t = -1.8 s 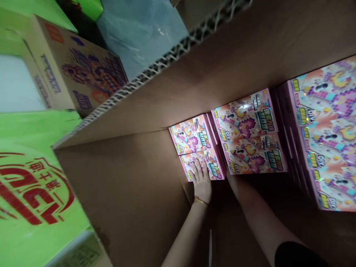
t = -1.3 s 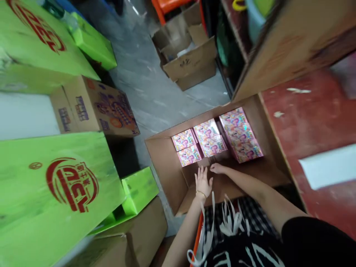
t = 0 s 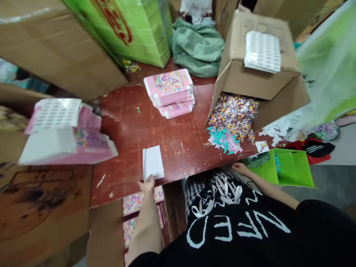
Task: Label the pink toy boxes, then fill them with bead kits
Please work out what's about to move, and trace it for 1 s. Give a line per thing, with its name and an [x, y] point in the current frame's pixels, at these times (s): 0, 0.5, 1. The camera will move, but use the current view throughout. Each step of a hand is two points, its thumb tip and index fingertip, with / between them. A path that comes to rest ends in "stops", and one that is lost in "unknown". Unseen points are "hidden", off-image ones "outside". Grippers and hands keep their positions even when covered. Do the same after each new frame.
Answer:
white paper sheet: [153, 163] [181, 145] [296, 92]
left hand: [154, 170]/[150, 169] [174, 148]/[175, 145] [259, 95]/[259, 97]
right hand: [232, 167]/[232, 168] [218, 157]/[221, 150] [297, 97]/[298, 97]

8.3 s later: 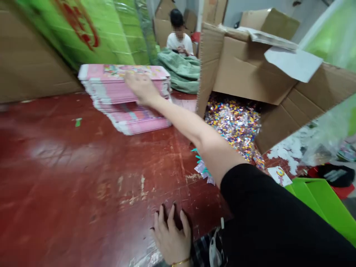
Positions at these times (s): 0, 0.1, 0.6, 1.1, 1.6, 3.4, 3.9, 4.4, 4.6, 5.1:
small stack of flat pink boxes: [123, 73] [123, 73] [129, 78] [104, 73] [186, 222] hidden [195, 209] [207, 211] [213, 213] [195, 200]
pink toy box: hidden hidden hidden hidden hidden hidden hidden hidden [222, 214] outside
left hand: [182, 214]/[176, 204] [182, 216]/[176, 205] [179, 218]/[176, 208] [177, 219]/[175, 208] outside/[165, 220] unknown

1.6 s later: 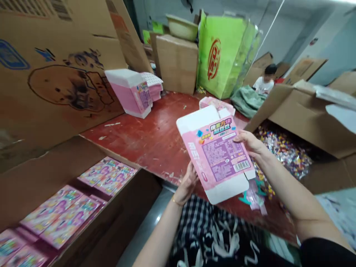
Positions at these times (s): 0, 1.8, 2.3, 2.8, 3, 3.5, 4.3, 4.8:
small stack of flat pink boxes: [217, 152] hidden [210, 179] [216, 187] [220, 191] [212, 176] stops
pink toy box: hidden hidden hidden hidden [227, 189] [243, 211] [256, 261] [266, 263]
right hand: [233, 141]/[227, 135] [264, 260]/outside unknown

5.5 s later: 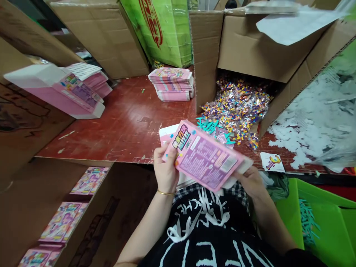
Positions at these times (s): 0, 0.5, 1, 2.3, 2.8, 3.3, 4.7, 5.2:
pink toy box: [207, 157] [199, 175] [195, 171] [182, 155] stops
bag of colorful beads: hidden hidden hidden [226, 177] [232, 183] [228, 178] [230, 182] [231, 181]
left hand: [174, 149]/[169, 148] [198, 183]/[187, 161] [197, 161]/[187, 148] [233, 185]/[233, 184] [240, 187]/[238, 186] [236, 184]/[233, 183] [237, 186]/[230, 179] [237, 182]/[231, 178]
right hand: [236, 172]/[233, 164] [227, 147]/[232, 147] [211, 139]/[208, 137] [277, 156]/[281, 154] [295, 167]/[301, 169] [313, 171]/[311, 168] unknown

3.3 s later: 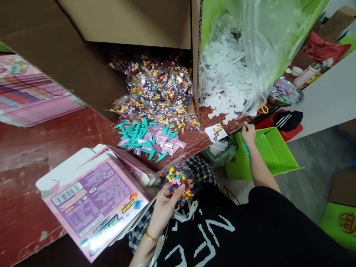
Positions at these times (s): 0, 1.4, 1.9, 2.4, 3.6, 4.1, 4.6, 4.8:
pink toy box: [93, 204] [93, 204] [93, 204] [93, 204] [93, 204] [93, 204] [104, 219] [112, 252]
bag of colorful beads: [177, 184] [181, 186] [182, 184] [179, 172] [180, 188] [125, 220] hidden hidden
small picture card: hidden hidden hidden [238, 94] [174, 170] [118, 192] [60, 190] [66, 235]
white plastic pegboard: hidden hidden hidden [237, 103] [187, 177] [94, 166] [35, 187] [32, 234]
teal plastic tool: hidden hidden hidden hidden [178, 171] [133, 177] [66, 175] [74, 216]
left hand: [185, 186]/[187, 183] [187, 187]/[183, 180] [186, 183]/[184, 178] [176, 168]/[182, 168] [172, 172]/[177, 162] [136, 216]/[79, 199] [115, 210]/[38, 223] [107, 240]/[84, 222]

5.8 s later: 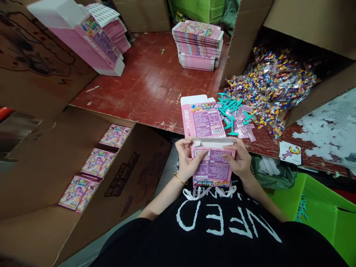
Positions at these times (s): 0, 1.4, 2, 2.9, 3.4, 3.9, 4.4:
pink toy box: [212, 163] [148, 114] stops
pink toy box: hidden [203, 124] [204, 127] [216, 164] [222, 168] [222, 166] [223, 164]
left hand: [205, 151]/[192, 143] [155, 99]/[143, 97] [202, 140]/[179, 115] [215, 144]/[205, 138] [223, 149]/[217, 144] [221, 140]/[219, 139] [220, 142]/[214, 143]
right hand: [222, 156]/[224, 151] [196, 117]/[196, 103] [197, 107]/[194, 94] [228, 143]/[233, 131] [235, 141]/[233, 139] [234, 144]/[231, 139] [240, 173]/[235, 136]

